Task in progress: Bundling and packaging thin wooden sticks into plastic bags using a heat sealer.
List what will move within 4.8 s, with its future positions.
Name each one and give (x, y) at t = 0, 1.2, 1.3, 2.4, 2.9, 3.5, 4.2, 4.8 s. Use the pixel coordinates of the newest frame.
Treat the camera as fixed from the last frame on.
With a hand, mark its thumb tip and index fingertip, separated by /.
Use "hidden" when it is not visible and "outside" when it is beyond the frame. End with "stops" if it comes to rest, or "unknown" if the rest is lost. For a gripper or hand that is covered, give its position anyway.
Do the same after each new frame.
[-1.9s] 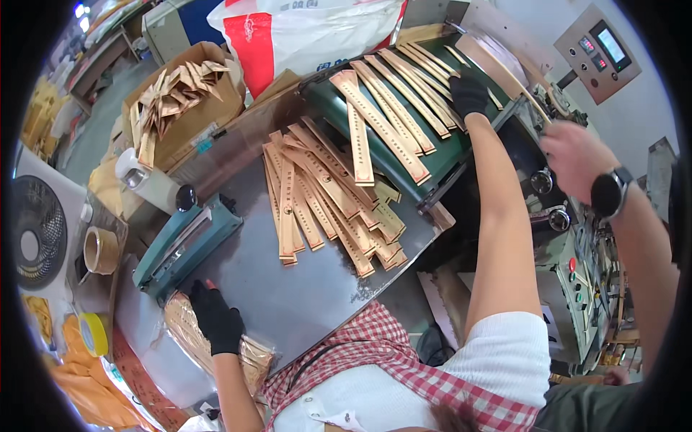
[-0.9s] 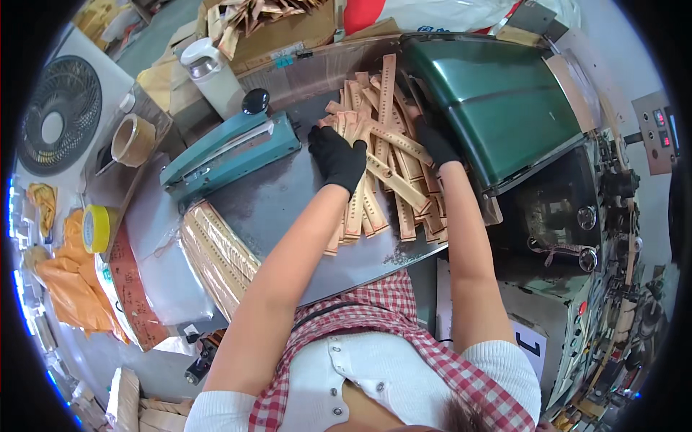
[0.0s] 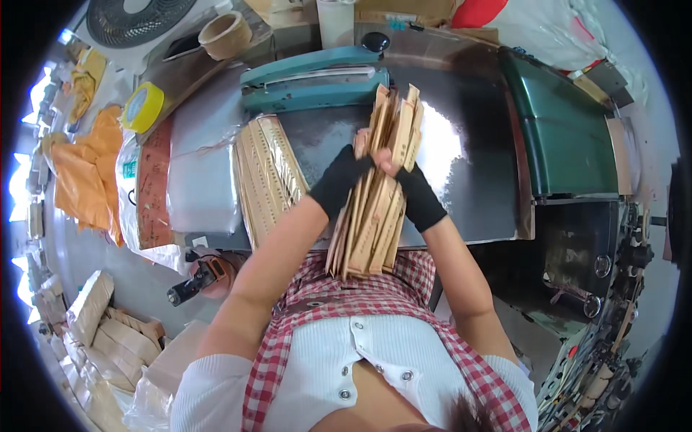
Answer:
bundle of paper-sleeved wooden sticks: (378, 184) (336, 231) (334, 214) (358, 183) (354, 147) (311, 170) (329, 236) (333, 233)
left hand: (381, 155)/(380, 149) (307, 186)/(344, 167) (309, 177)/(343, 155) (348, 129)/(342, 120) (362, 180)/(322, 119) (314, 190)/(291, 105) (302, 215)/(307, 180) (203, 187)/(203, 187)
right hand: (386, 167)/(378, 154) (348, 207)/(331, 181) (342, 216)/(334, 169) (364, 167)/(378, 147) (349, 215)/(355, 151) (300, 237)/(298, 111) (315, 191)/(289, 180) (306, 164)/(297, 157)

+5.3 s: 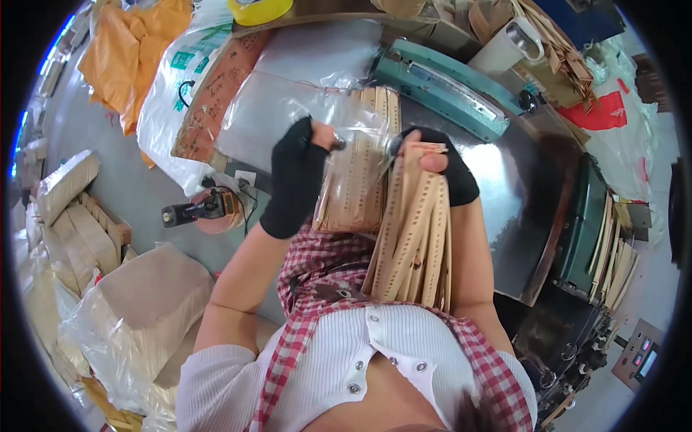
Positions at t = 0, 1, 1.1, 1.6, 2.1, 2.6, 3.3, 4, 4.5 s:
bundle of paper-sleeved wooden sticks: (415, 229) (406, 186) (399, 202) (407, 220) (523, 172) (499, 204) (444, 171) (410, 154) (390, 149)
small clear plastic bag: (314, 124) (440, 167) (426, 186) (419, 216) (545, 219) (543, 247) (399, 208) (425, 146) (425, 148)
teal heat sealer: (446, 89) (446, 89) (446, 89) (446, 89) (446, 89) (446, 89) (446, 89) (449, 86) (427, 84)
left hand: (335, 131)/(336, 141) (423, 225)/(414, 226) (396, 247)/(396, 241) (365, 260)/(370, 246) (498, 140)/(521, 115) (529, 153)/(526, 154) (393, 228)/(389, 171) (432, 134)/(431, 128) (323, 146)/(311, 122)
right hand: (428, 162)/(407, 154) (420, 214)/(410, 212) (422, 240)/(417, 232) (417, 279)/(427, 266) (592, 217)/(594, 198) (603, 230)/(604, 206) (471, 238)/(488, 234) (511, 91)/(516, 89) (477, 110)/(496, 99)

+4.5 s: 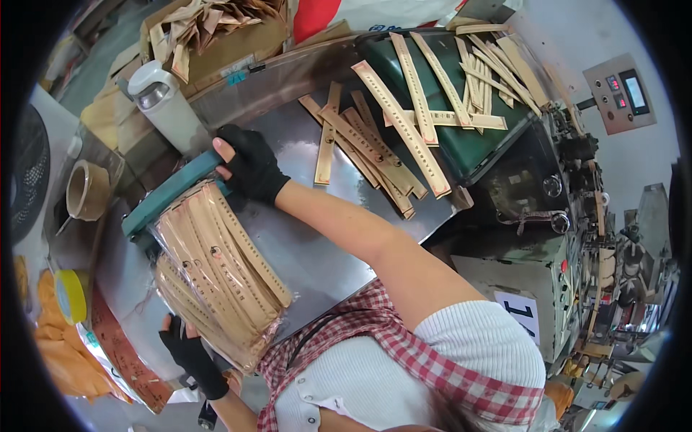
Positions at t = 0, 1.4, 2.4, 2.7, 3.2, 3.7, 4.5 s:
bundle of paper-sleeved wooden sticks: (223, 259) (211, 323) (221, 321) (218, 337) stops
small clear plastic bag: (221, 256) (213, 323) (222, 319) (216, 337) stops
large plastic bag with green print: hidden hidden hidden hidden (133, 391) (134, 363) (135, 369)
teal heat sealer: (176, 200) (184, 188) stops
single paper-sleeved stick: hidden (486, 23) (519, 20) (467, 53) hidden hidden hidden
left hand: (189, 323)/(169, 314) (170, 329)/(163, 330) (183, 322)/(163, 319) (195, 336)/(170, 341) (196, 389)/(194, 391) (176, 366)/(163, 365) (181, 377)/(177, 374)
right hand: (219, 165)/(214, 141) (437, 25)/(454, 12) (508, 38)/(520, 30) (480, 84)/(469, 65) (290, 260)/(291, 258) (255, 299)/(251, 300) unknown

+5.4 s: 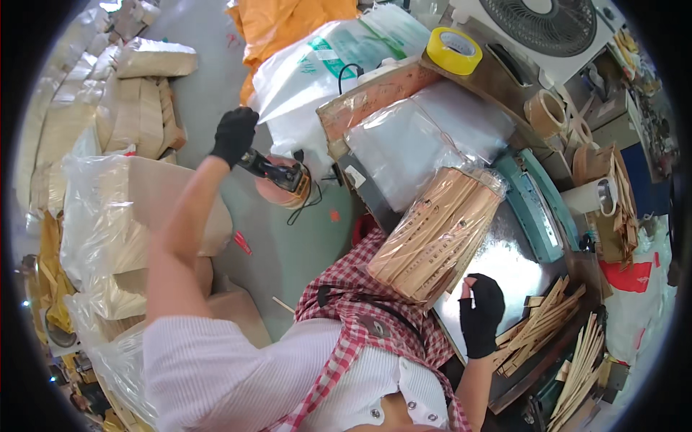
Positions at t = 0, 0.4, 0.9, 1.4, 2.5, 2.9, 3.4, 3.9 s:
bundle of paper-sleeved wooden sticks: (435, 234) (435, 234) (435, 234) (435, 234) (425, 222) (427, 294) (429, 275) (378, 272)
small clear plastic bag: (437, 231) (437, 231) (437, 231) (437, 231) (427, 220) (430, 289) (431, 270) (379, 268)
clear sealed pack of sleeved sticks: (467, 243) (467, 243) (467, 243) (467, 243) (449, 222) (440, 282) (436, 272) (371, 274)
large plastic bag with green print: (319, 76) (241, 219) (279, 248) (307, 257) (331, 250) (362, 258) (359, 257) (312, 302)
left hand: (249, 121)/(250, 116) (287, 281)/(287, 258) (288, 297)/(278, 284) (318, 244)/(327, 250) (319, 224)/(321, 217) (368, 242)/(356, 206) (374, 240)/(382, 223) (336, 263)/(344, 251)
right hand: (464, 285)/(468, 281) (352, 300)/(351, 271) (320, 210)/(324, 187) (328, 255)/(346, 250) (447, 217)/(452, 210) (453, 309)/(467, 276) (443, 312)/(432, 278) (411, 301)/(385, 275)

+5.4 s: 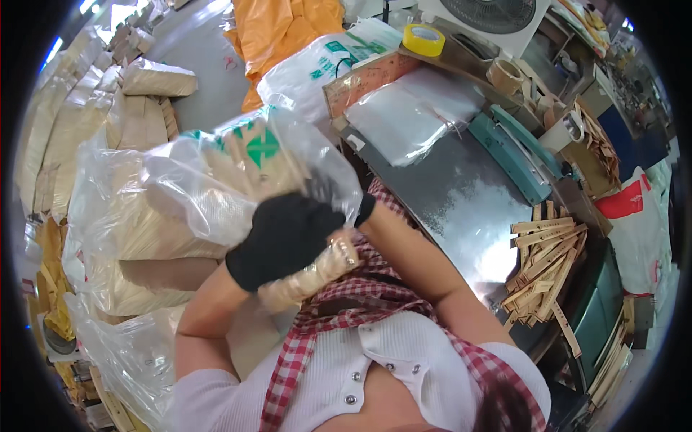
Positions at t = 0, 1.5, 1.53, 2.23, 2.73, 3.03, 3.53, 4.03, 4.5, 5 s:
large plastic bag with green print: (254, 173) (366, 168) (352, 178) (333, 202) (321, 219) hidden hidden hidden (368, 192) (368, 192)
bundle of paper-sleeved wooden sticks: (543, 265) (543, 265) (543, 265) (543, 265) (543, 265) (549, 267) (542, 268) (500, 266) (460, 231) (461, 234)
left hand: (345, 225)/(339, 212) (454, 306)/(454, 298) (470, 296)/(469, 287) (429, 216)/(432, 208) (318, 185)/(317, 177) (528, 246)/(528, 208) (549, 257)/(539, 214) (513, 267)/(508, 245) (477, 224)/(461, 189) (449, 209)/(446, 191)
right hand: (335, 157)/(315, 149) (359, 178)/(350, 169) (358, 186)/(348, 178) (257, 199)/(264, 199) (514, 268)/(526, 260) (541, 329)/(543, 325) (550, 302)/(561, 308) (502, 266)/(510, 268) (480, 236)/(479, 240) (496, 262)/(504, 265)

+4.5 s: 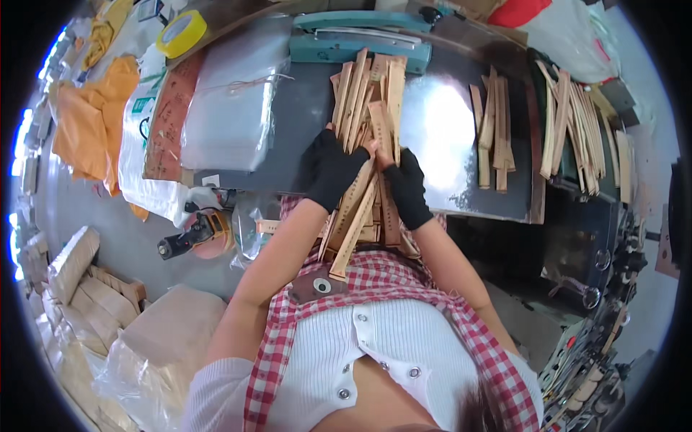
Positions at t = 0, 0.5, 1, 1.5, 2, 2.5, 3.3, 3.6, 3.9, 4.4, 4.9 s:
bundle of paper-sleeved wooden sticks: (363, 162) (369, 160) (359, 161) (355, 163) (363, 164) (371, 153) (387, 145) (353, 144) (366, 142) (358, 132) (387, 86)
left hand: (373, 146)/(330, 125) (334, 157)/(318, 141) (288, 237)/(286, 228) (287, 145)/(275, 133) (340, 134)/(299, 115) (350, 129)/(320, 118) (385, 127)/(389, 119) (336, 140)/(329, 128) (347, 103)/(316, 100) (359, 133)/(361, 127) (405, 146)/(355, 28)
right hand: (386, 153)/(390, 153) (425, 153)/(436, 150) (448, 148)/(458, 147) (416, 147)/(422, 140) (447, 263)/(444, 243) (423, 180)/(444, 164) (391, 149)/(392, 132) (388, 174)/(398, 155) (393, 104)/(397, 104) (368, 144)/(363, 128) (391, 141)/(406, 49)

